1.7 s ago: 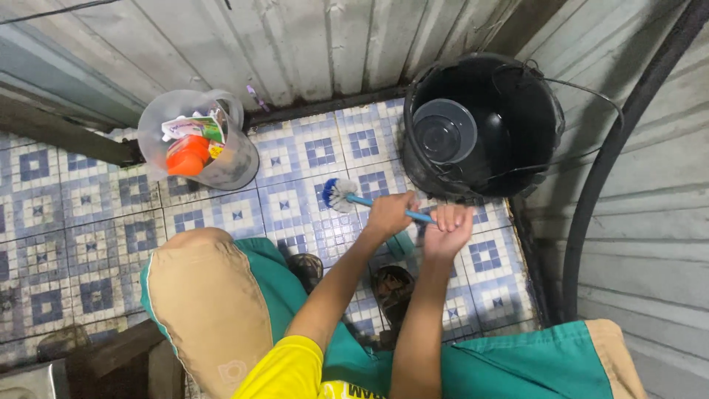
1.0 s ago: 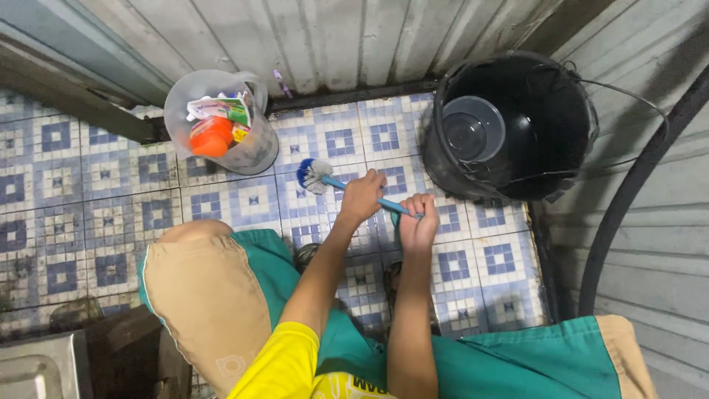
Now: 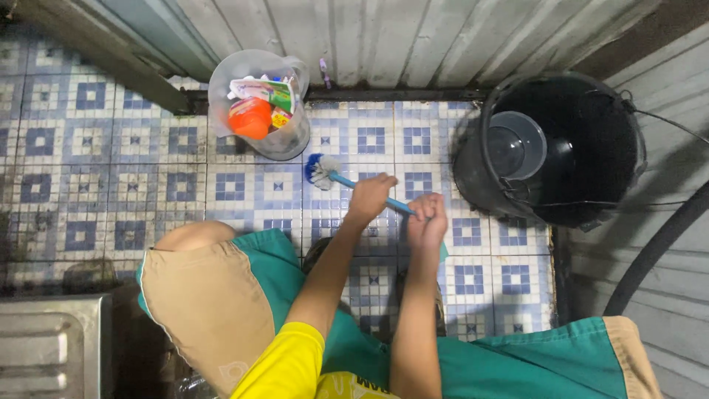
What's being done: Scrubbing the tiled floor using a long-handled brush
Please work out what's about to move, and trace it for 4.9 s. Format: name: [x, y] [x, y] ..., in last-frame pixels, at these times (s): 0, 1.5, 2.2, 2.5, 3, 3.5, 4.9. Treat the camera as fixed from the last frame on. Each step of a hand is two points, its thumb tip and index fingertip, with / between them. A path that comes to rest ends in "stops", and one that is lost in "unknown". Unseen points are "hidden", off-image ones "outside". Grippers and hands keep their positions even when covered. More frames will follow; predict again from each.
blue long-handled toilet brush: [367, 193] [329, 195] [324, 199] [298, 204] [305, 202] [322, 198] [336, 203]
left hand: [388, 190]/[395, 183] [355, 199]/[354, 184] [352, 192]/[352, 172] [326, 198]/[323, 182] [327, 193]/[330, 189] [347, 191]/[347, 176] [359, 189]/[355, 189]
right hand: [441, 193]/[434, 199] [397, 179]/[391, 201] [396, 166]/[393, 190] [358, 179]/[357, 202] [369, 178]/[368, 200] [391, 175]/[386, 198] [416, 189]/[411, 210]

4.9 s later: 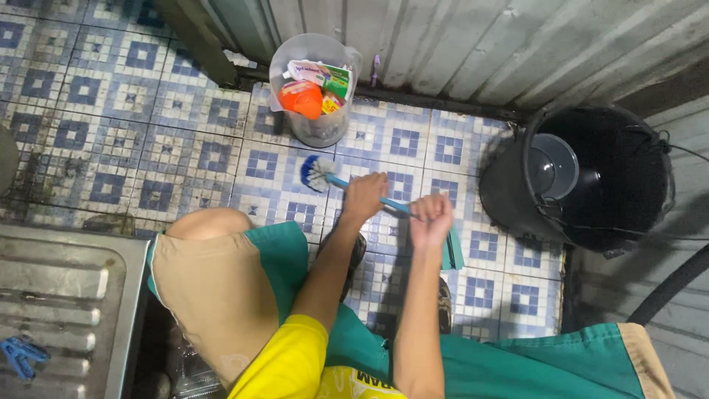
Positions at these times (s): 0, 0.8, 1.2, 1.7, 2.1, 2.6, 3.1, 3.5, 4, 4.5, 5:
blue long-handled toilet brush: [364, 194] [397, 195] [426, 203] [435, 201] [442, 205] [449, 208] [456, 212] [443, 206] [448, 213] [434, 204] [436, 204]
left hand: [387, 184]/[383, 184] [424, 195]/[416, 194] [457, 204]/[447, 204] [466, 207]/[456, 203] [474, 211]/[463, 207] [485, 216]/[473, 211] [491, 225]/[478, 218] [476, 214]/[461, 209] [483, 227]/[468, 218] [464, 215]/[452, 209] [464, 210]/[453, 209]
right hand: [447, 191]/[439, 210] [491, 206]/[476, 220] [528, 224]/[508, 235] [533, 229]/[514, 240] [537, 235]/[517, 245] [542, 240]/[523, 249] [551, 249]/[531, 258] [525, 238]/[512, 246] [529, 246]/[516, 257] [506, 232]/[498, 243] [509, 225]/[501, 238]

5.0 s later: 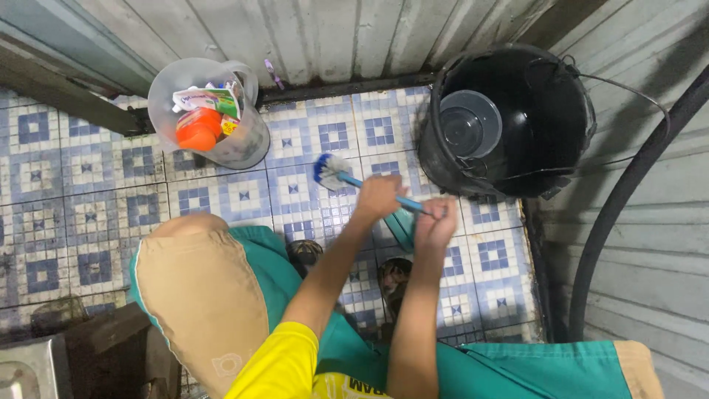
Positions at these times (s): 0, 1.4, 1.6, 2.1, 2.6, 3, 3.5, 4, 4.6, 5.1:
blue long-handled toilet brush: [376, 193] [345, 177] [372, 182] [381, 192] [370, 195] [388, 203] [392, 202] [389, 199] [364, 190] [352, 188]
left hand: [405, 190]/[396, 192] [369, 170]/[366, 174] [399, 176]/[398, 172] [409, 187]/[404, 184] [405, 196]/[392, 195] [422, 204]/[411, 201] [425, 203]/[415, 196] [421, 198]/[411, 190] [397, 187]/[387, 182] [383, 185]/[376, 182]
right hand: [449, 195]/[444, 210] [412, 181]/[404, 193] [449, 186]/[433, 200] [462, 197]/[446, 211] [454, 205]/[443, 215] [486, 217]/[465, 227] [488, 213]/[468, 227] [476, 207]/[462, 222] [440, 198]/[431, 212] [421, 195]/[415, 208]

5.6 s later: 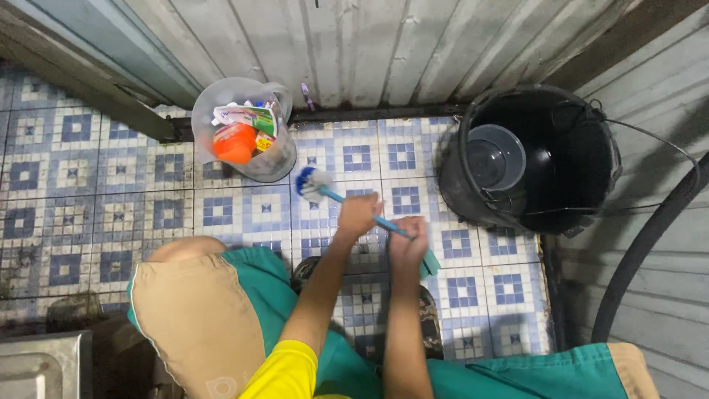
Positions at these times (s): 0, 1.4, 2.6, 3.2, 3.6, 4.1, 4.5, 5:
blue long-handled toilet brush: [356, 208] [341, 215] [318, 214] [291, 205] [279, 202] [256, 202] [268, 202] [275, 203]
left hand: [384, 205]/[374, 206] [372, 205]/[359, 207] [347, 199]/[339, 193] [325, 200]/[316, 191] [306, 182]/[299, 187] [279, 197]/[271, 183] [284, 193]/[284, 196] [296, 194]/[295, 200]
right hand: [421, 216]/[416, 228] [411, 198]/[403, 209] [376, 189]/[374, 197] [340, 189]/[336, 202] [338, 179]/[333, 202] [309, 186]/[306, 209] [330, 179]/[325, 202] [335, 188]/[332, 212]

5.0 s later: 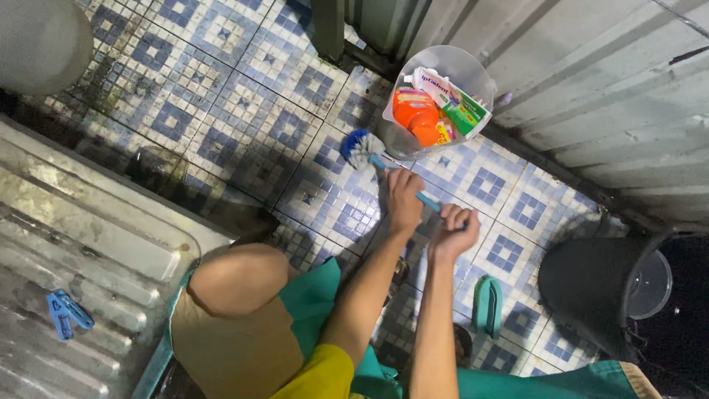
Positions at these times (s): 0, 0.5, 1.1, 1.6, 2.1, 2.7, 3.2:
blue long-handled toilet brush: [402, 183] [401, 186] [380, 176] [411, 200] [440, 223] [457, 228] [492, 245]
left hand: [420, 184]/[420, 190] [417, 187]/[416, 192] [395, 172]/[396, 181] [425, 202]/[426, 204] [448, 226]/[451, 224] [463, 233]/[464, 233] [489, 250]/[494, 251]
right hand: [477, 211]/[459, 230] [472, 217]/[455, 229] [443, 202]/[425, 216] [485, 223]/[466, 240] [533, 256]/[508, 267] [524, 265]/[513, 278] [567, 310]/[542, 303]

